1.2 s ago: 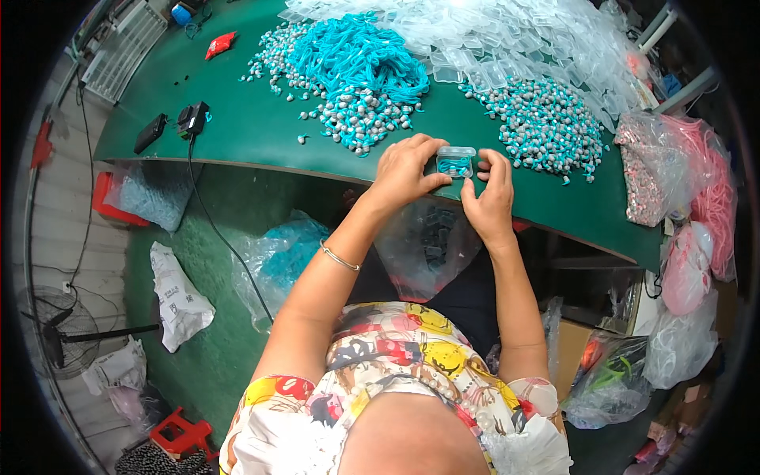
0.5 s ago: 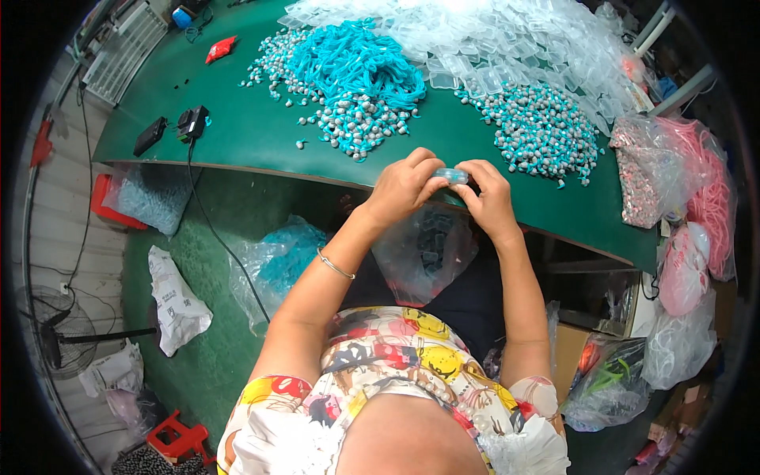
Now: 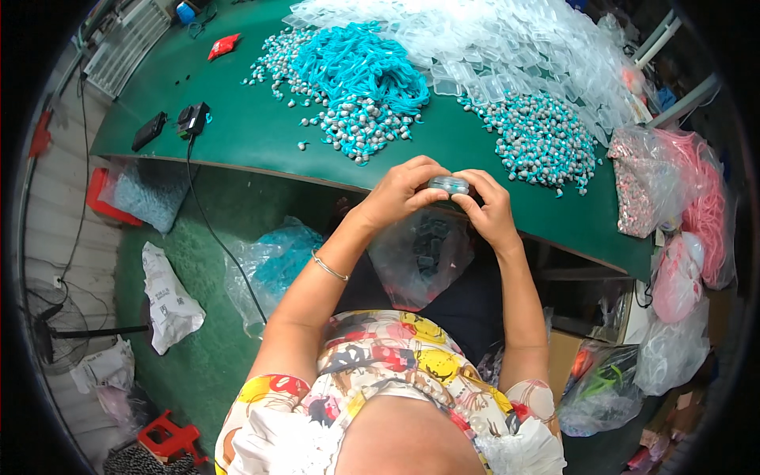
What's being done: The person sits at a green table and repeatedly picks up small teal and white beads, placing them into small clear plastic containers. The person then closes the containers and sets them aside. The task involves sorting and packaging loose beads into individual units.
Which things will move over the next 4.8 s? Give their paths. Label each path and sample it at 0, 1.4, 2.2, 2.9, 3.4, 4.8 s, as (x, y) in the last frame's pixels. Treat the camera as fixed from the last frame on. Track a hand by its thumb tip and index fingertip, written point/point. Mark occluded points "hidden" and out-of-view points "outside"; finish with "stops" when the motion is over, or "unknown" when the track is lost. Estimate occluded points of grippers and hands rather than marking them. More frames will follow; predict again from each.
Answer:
small clear plastic container: (449, 185) (447, 187) (456, 254) hidden hidden hidden
small clear plastic container: (446, 80) (446, 80) (446, 80) (442, 94) (441, 168) (438, 174)
left hand: (446, 195)/(448, 175) (443, 192)/(445, 180) (449, 261)/(453, 246) (408, 237)/(410, 224) (383, 158)/(381, 147) (409, 151)/(410, 143)
right hand: (453, 196)/(458, 175) (449, 193)/(453, 179) (467, 123)/(469, 106) (449, 106)/(451, 102) (449, 195)/(448, 187) (480, 167)/(481, 161)

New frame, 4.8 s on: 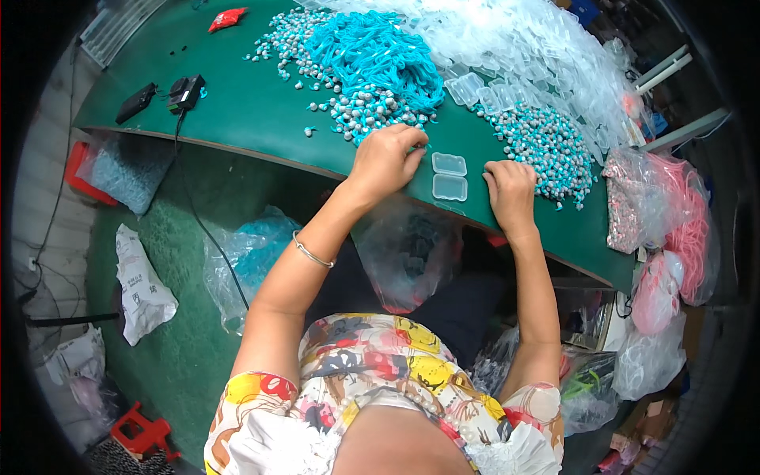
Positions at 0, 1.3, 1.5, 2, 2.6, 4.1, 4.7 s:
teal cord bundle: hidden hidden (448, 104) (454, 168) (443, 185) (443, 184) hidden
left hand: (421, 151)/(423, 142) (433, 196)/(443, 166) (432, 196)/(444, 166) (434, 196)/(441, 153) (433, 198)/(441, 163) (435, 197)/(441, 152) (440, 190)/(438, 165)
right hand: (487, 174)/(489, 168) (448, 109)/(443, 99) (455, 108)/(451, 99) (469, 178)/(470, 166) (455, 181)/(456, 176) (464, 194)/(459, 184) (453, 196)/(454, 169)

